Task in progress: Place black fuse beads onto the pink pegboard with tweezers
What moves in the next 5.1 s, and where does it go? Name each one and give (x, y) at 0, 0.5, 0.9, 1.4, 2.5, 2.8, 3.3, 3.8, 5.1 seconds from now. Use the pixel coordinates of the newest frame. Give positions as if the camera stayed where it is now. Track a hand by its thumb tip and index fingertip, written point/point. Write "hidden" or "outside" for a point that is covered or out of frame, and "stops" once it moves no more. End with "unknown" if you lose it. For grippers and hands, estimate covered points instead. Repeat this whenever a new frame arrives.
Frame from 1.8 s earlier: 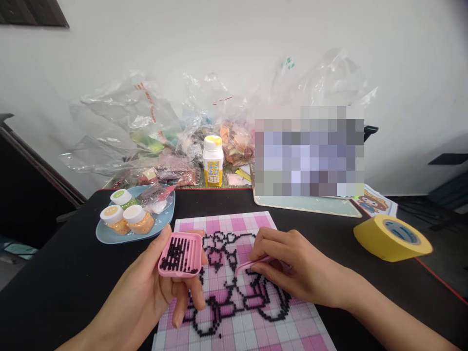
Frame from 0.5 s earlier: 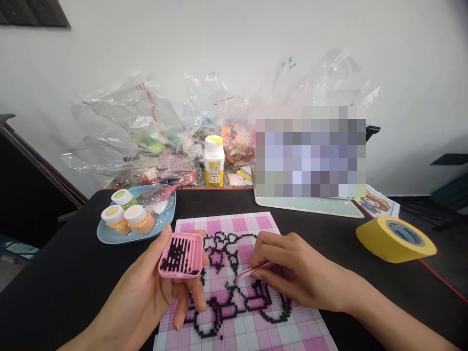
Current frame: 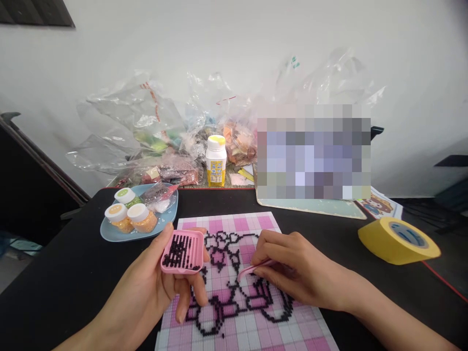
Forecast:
small pink tray of black beads: (183, 252) (183, 252) (183, 251) (183, 252) (183, 252) (184, 251) (187, 252) (211, 270) (203, 264)
pink tweezers: (255, 267) (254, 266) (254, 266) (254, 266) (252, 266) (252, 266) (251, 267) (247, 263) (248, 261)
left hand: (177, 229)/(208, 265) (178, 229)/(206, 266) (178, 228)/(205, 265) (178, 227)/(204, 267) (177, 228)/(203, 262) (178, 227)/(205, 263) (183, 227)/(201, 266) (200, 244)/(216, 238) (197, 238)/(222, 257)
right hand: (258, 269)/(255, 273) (256, 267)/(251, 271) (257, 268)/(252, 271) (256, 267)/(254, 271) (254, 268)/(249, 269) (255, 268)/(249, 269) (255, 268)/(247, 268) (260, 264)/(244, 260) (264, 259)/(249, 259)

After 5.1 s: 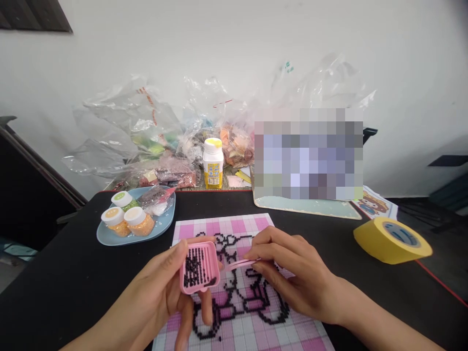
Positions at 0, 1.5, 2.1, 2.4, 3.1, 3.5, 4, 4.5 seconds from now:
small pink tray of black beads: (200, 266) (209, 275) (213, 280) (204, 269) (182, 256) stops
pink tweezers: (244, 262) (242, 266) (238, 270) (240, 262) (247, 268) stops
left hand: (193, 241)/(218, 259) (200, 249)/(215, 241) (206, 255)/(220, 242) (197, 243)/(215, 248) (177, 230)/(201, 267) stops
right hand: (260, 261)/(245, 261) (253, 268)/(242, 265) (248, 269)/(235, 269) (255, 261)/(241, 261) (250, 268)/(244, 269) stops

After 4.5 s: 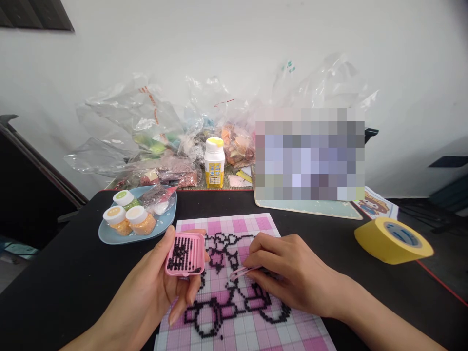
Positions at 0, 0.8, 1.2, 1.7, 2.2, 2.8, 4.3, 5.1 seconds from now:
small pink tray of black beads: (186, 253) (191, 257) (210, 272) (213, 275) (214, 276) (214, 276) (194, 263) (193, 261)
left hand: (180, 228)/(202, 269) (192, 232)/(206, 266) (203, 246)/(217, 239) (205, 251)/(217, 241) (204, 251)/(215, 241) (206, 249)/(218, 241) (192, 232)/(215, 275) (191, 231)/(216, 269)
right hand: (252, 270)/(246, 271) (254, 268)/(246, 267) (255, 265)/(239, 261) (252, 270)/(236, 266) (254, 270)/(238, 267) (254, 269)/(240, 268) (255, 262)/(246, 262) (255, 262)/(245, 262)

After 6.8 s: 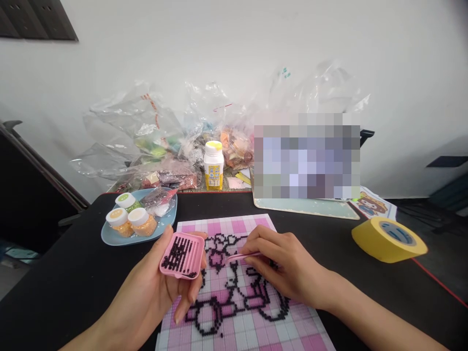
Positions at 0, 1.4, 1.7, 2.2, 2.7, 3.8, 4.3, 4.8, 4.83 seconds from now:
pink tweezers: (246, 255) (252, 265) stops
right hand: (250, 257)/(242, 257) (254, 268)/(250, 270) (253, 269)/(249, 270) (253, 266)/(250, 267) (255, 269)/(252, 271) (256, 270)/(253, 273) (255, 271)/(253, 275) (252, 269)/(249, 271) (252, 269)/(249, 271)

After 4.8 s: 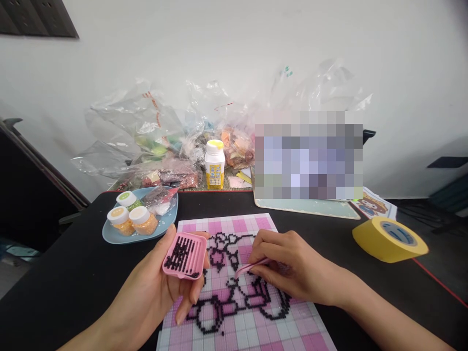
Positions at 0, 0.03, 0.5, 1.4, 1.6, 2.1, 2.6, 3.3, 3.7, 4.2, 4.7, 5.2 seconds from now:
small pink tray of black beads: (185, 255) (185, 255) (185, 255) (186, 254) (186, 255) (186, 255) (186, 256) (212, 275) (216, 280) (196, 252) stops
pink tweezers: (253, 265) (253, 265) (250, 265) (249, 265) (249, 265) (248, 263) (248, 265) (244, 255) (240, 256) (248, 256) (249, 262) (248, 262)
left hand: (182, 228)/(209, 265) (182, 228)/(209, 265) (180, 228)/(210, 263) (183, 229)/(211, 266) (182, 229)/(211, 266) (182, 228)/(210, 265) (184, 229)/(209, 268) (205, 247)/(224, 242) (207, 253)/(226, 245) (190, 231)/(207, 263) (190, 230)/(206, 268) (190, 231)/(204, 268)
right hand: (253, 268)/(250, 270) (253, 268)/(250, 270) (251, 268)/(248, 269) (250, 268)/(247, 269) (250, 267)/(247, 268) (250, 265)/(246, 266) (251, 267)/(245, 267) (256, 257)/(237, 253) (252, 258)/(235, 254) (255, 257)/(245, 257) (251, 264)/(247, 265) (250, 265)/(247, 264)

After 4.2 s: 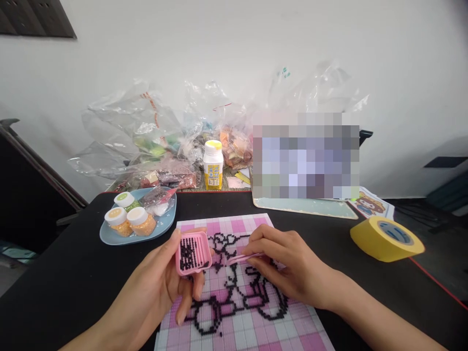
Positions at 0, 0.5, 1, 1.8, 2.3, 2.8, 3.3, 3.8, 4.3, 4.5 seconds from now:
small pink tray of black beads: (194, 253) (192, 254) (194, 254) (194, 256) (195, 257) (195, 258) (196, 260) (212, 280) stops
left hand: (188, 232)/(205, 264) (188, 231)/(204, 269) (188, 232)/(202, 269) (187, 232)/(203, 268) (190, 235)/(204, 272) (192, 234)/(209, 268) (196, 236)/(214, 262) (206, 251)/(225, 245) stops
right hand: (253, 258)/(243, 258) (249, 264)/(245, 265) (248, 265)/(245, 265) (247, 265)/(244, 265) (249, 265)/(244, 265) (249, 266)/(244, 265) (251, 261)/(243, 257) (252, 259)/(233, 255) stops

